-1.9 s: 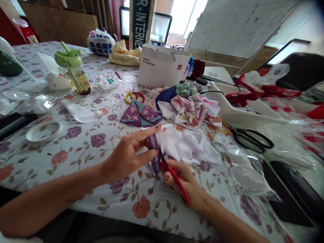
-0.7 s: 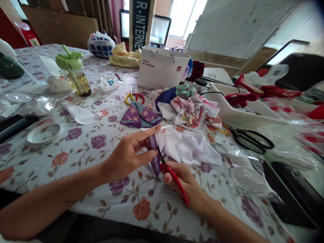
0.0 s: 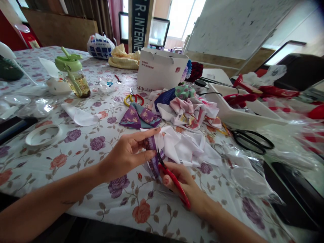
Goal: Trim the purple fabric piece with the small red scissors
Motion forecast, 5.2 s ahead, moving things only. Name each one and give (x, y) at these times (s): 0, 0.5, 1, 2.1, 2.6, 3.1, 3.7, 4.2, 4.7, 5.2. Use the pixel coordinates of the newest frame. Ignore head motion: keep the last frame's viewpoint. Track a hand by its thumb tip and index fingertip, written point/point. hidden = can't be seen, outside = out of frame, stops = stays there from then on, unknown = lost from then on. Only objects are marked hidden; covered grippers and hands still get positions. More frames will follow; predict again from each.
small red-handled scissors: (170, 174) (170, 174) (170, 174) (171, 174) (170, 173) (169, 174) (184, 171) (168, 173) (192, 146) (169, 145)
purple and white fabric piece: (155, 151) (156, 151) (156, 151) (156, 151) (155, 151) (155, 151) (159, 144) (157, 144) (148, 133) (153, 138)
left hand: (157, 153)/(161, 128) (158, 155)/(162, 130) (159, 155)/(161, 129) (159, 157)/(162, 130) (159, 157)/(161, 130) (158, 153)/(161, 130) (151, 137)/(151, 122) (146, 127)/(144, 118) (133, 113)/(131, 106) (150, 136)/(150, 123)
right hand: (162, 175)/(171, 183) (161, 174)/(168, 182) (159, 173)/(172, 182) (161, 174)/(173, 183) (160, 174)/(173, 183) (158, 173)/(171, 182) (179, 173)/(178, 180) (156, 170)/(173, 178) (175, 144)/(186, 153) (169, 148)/(169, 146)

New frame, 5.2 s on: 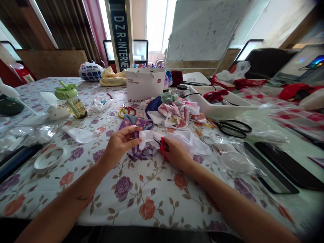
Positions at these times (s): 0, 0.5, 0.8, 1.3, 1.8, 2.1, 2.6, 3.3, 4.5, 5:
small red-handled scissors: (163, 146) (180, 140) (174, 147) (169, 153) (171, 152) (171, 154) (169, 154) (167, 163) stops
purple and white fabric piece: (147, 142) (150, 143) (156, 147) (156, 150) (157, 147) (157, 148) (153, 148) (148, 143) (149, 147) (149, 148)
left hand: (142, 140)/(141, 129) (151, 143)/(151, 132) (154, 145)/(155, 141) (156, 153)/(155, 144) (156, 158)/(160, 152) (157, 162)/(161, 151) (151, 149)/(153, 143) (148, 145)/(148, 134) (148, 145)/(148, 133) (149, 148)/(148, 134)
right hand: (164, 148)/(163, 147) (172, 138)/(175, 134) (160, 152)/(167, 149) (156, 160)/(165, 156) (159, 155)/(166, 154) (160, 154)/(167, 155) (158, 155)/(164, 155) (158, 164)/(158, 178) (157, 162)/(162, 174) (156, 165)/(163, 175)

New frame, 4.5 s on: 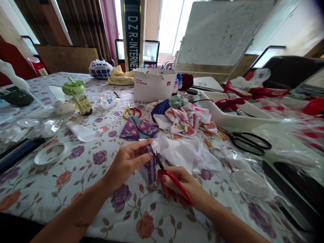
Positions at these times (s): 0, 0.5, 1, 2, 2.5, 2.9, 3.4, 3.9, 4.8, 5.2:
small red-handled scissors: (171, 176) (169, 177) (171, 177) (169, 179) (169, 179) (179, 173) (169, 183) (171, 180) stops
left hand: (152, 154)/(153, 140) (153, 157)/(153, 141) (154, 156)/(153, 139) (155, 158)/(155, 143) (154, 157)/(155, 143) (154, 157)/(154, 141) (149, 153)/(149, 138) (152, 159)/(152, 139) (155, 160)/(155, 144) (155, 160)/(158, 145)
right hand: (160, 175)/(165, 188) (159, 178)/(165, 189) (160, 175)/(165, 189) (158, 178)/(170, 188) (156, 180)/(173, 187) (168, 171)/(175, 185) (158, 184)/(169, 194) (160, 180)/(164, 195) (158, 178)/(164, 190) (158, 177)/(167, 190)

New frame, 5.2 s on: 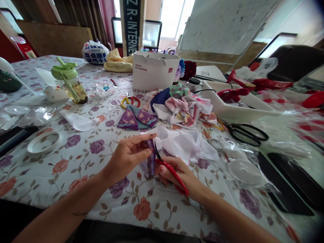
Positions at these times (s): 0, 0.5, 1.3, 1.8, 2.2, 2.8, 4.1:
left hand: (154, 150)/(157, 135) (155, 155)/(157, 143) (153, 151)/(156, 134) (156, 153)/(157, 135) (156, 154)/(157, 134) stops

